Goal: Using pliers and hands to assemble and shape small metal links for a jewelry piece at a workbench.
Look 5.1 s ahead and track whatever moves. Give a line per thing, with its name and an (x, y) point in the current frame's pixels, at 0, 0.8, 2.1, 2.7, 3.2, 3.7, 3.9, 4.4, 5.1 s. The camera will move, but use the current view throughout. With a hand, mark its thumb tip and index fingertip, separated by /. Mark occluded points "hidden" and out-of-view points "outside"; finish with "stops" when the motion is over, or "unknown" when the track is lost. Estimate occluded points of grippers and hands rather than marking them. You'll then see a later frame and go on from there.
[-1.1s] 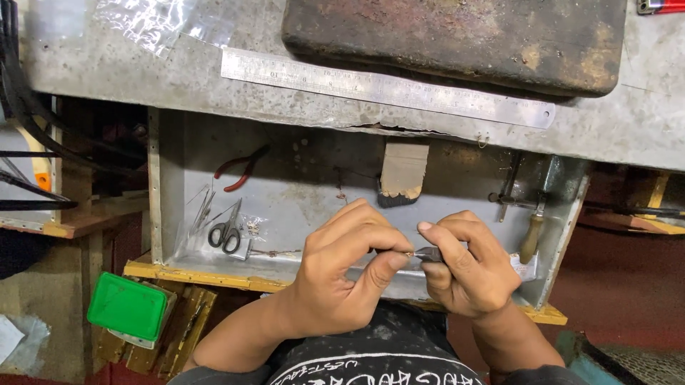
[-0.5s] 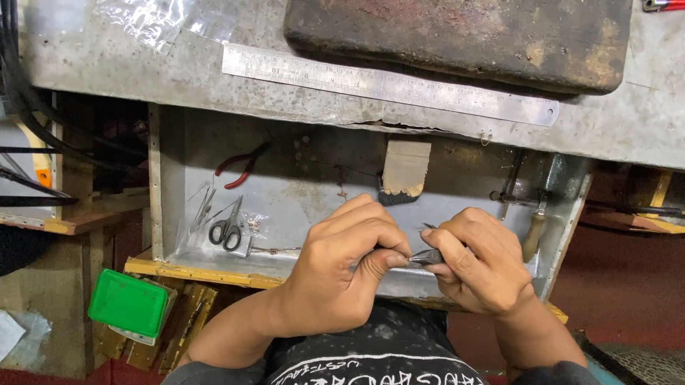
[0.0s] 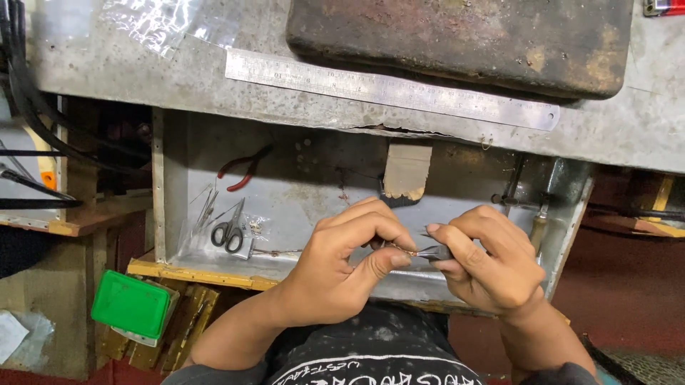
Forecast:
red-handled pliers: (438, 253) (431, 253) (433, 260) (435, 249) (415, 244) (418, 256) (417, 256) (450, 245) (442, 243)
small metal link piece: (412, 253) (410, 255) (410, 259) (408, 247) (401, 238) (411, 245) (410, 244) (419, 251) (410, 247)
left hand: (405, 251)/(415, 251) (403, 253)/(405, 257) (413, 248)/(410, 259) (405, 229)/(404, 250) (400, 235)/(397, 238) (409, 246)/(407, 241) (408, 248)/(406, 240) (413, 256)/(417, 253) (407, 248)/(403, 254)
right hand: (443, 266)/(432, 226) (441, 241)/(433, 222) (445, 248)/(436, 234) (461, 244)/(452, 228) (417, 258)/(406, 238) (404, 254)/(401, 238) (403, 254)/(401, 240) (426, 251)/(417, 249) (421, 249)/(417, 242)

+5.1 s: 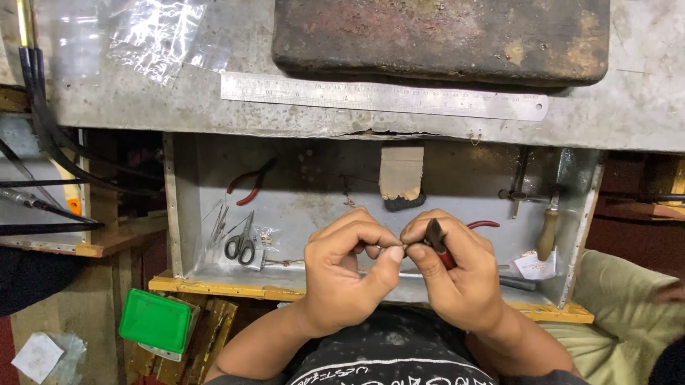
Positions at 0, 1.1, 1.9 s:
red-handled pliers: (436, 240) (407, 261) (414, 262)
right hand: (415, 247)/(413, 241) (395, 256)/(385, 250) (405, 264)/(396, 247)

